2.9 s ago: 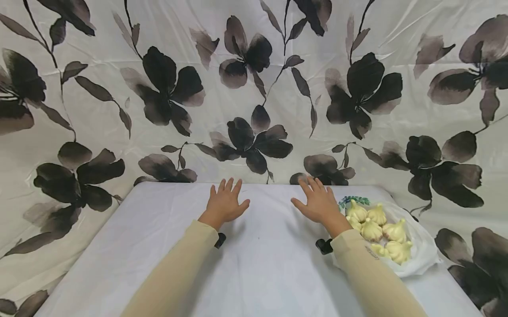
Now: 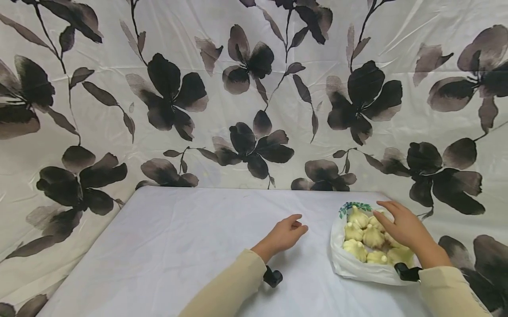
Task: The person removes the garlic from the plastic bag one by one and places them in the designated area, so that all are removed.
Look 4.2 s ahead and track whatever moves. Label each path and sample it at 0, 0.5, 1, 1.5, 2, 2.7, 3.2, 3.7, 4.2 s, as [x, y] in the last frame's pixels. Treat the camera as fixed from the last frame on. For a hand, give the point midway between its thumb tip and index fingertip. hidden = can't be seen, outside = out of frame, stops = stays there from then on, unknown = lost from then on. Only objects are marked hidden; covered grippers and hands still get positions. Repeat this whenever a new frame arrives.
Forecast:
white plastic bag of garlic: [381, 243] [381, 243] [381, 243] [381, 242] [381, 242] [377, 240] [360, 240] [343, 240] [329, 239]
garlic bulb: [399, 256] [399, 256] [399, 256] [399, 256] [400, 257] [397, 256] [380, 255] [363, 254] [348, 255]
garlic bulb: [377, 258] [377, 258] [377, 258] [377, 258] [377, 256] [375, 255] [358, 253] [340, 252] [325, 252]
left hand: [297, 219] [310, 225] [320, 231] [327, 233] [327, 232] [321, 230] [303, 229] [288, 227] [275, 226]
right hand: [366, 206] [381, 213] [396, 218] [405, 222] [407, 228] [400, 226] [383, 225] [363, 225] [348, 224]

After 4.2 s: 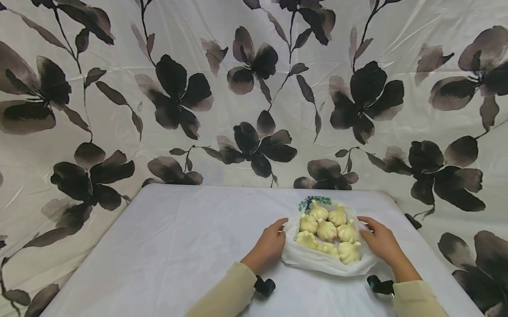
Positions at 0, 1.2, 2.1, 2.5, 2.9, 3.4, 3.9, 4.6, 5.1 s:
white plastic bag of garlic: [330, 236] [296, 235] [273, 235] [266, 235] stops
garlic bulb: [349, 252] [314, 250] [291, 251] [283, 250] stops
garlic bulb: [327, 249] [293, 248] [270, 250] [262, 250] stops
left hand: [278, 224] [248, 220] [228, 219] [223, 216] [221, 217] [221, 216] [216, 216] [220, 217] [221, 218]
right hand: [350, 222] [318, 221] [294, 221] [288, 222] [296, 221] [295, 222] [285, 228] [273, 240] [275, 238]

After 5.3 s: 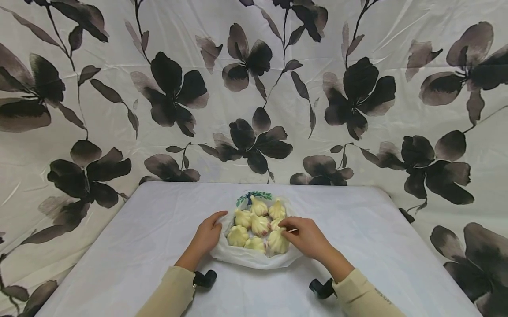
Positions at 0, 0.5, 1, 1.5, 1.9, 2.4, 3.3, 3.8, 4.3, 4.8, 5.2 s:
garlic bulb: [278, 241] [285, 227] [310, 212] [334, 206] [351, 205] [367, 207] [386, 221] [388, 225] stops
right hand: [272, 229] [283, 214] [306, 200] [331, 193] [347, 192] [363, 195] [382, 208] [385, 213] [385, 213] [380, 207] [366, 199]

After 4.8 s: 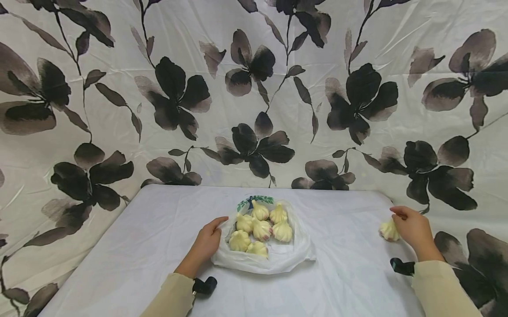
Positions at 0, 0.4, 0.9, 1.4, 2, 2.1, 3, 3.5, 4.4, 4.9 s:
right hand: [383, 212] [369, 204] [349, 199] [328, 201] [305, 206] [301, 208] [282, 216] [268, 224] [249, 238] [244, 245]

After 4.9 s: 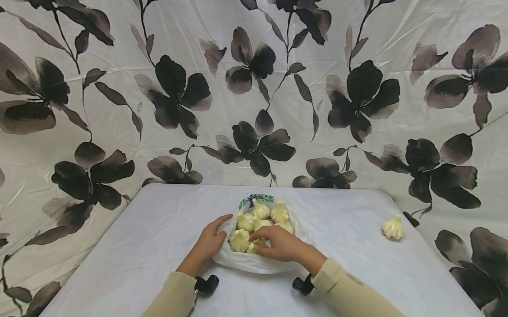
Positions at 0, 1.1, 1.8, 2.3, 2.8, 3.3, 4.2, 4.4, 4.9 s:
garlic bulb: [256, 249] [257, 249] [266, 236] [276, 227] [292, 218] [310, 213] [337, 208] [341, 208] [354, 210]
right hand: [245, 244] [245, 242] [256, 229] [268, 218] [283, 209] [302, 203] [331, 197] [336, 196] [347, 197]

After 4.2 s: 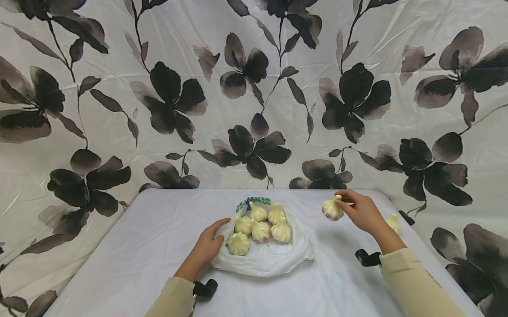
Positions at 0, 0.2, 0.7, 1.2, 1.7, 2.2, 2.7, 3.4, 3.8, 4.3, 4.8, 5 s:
garlic bulb: [333, 209] [337, 208] [349, 210] [357, 213] [364, 218] [367, 223] stops
right hand: [326, 197] [332, 196] [343, 198] [350, 201] [356, 205] [359, 209] [360, 211] [361, 209] [353, 203] [336, 200] [324, 200] [320, 201]

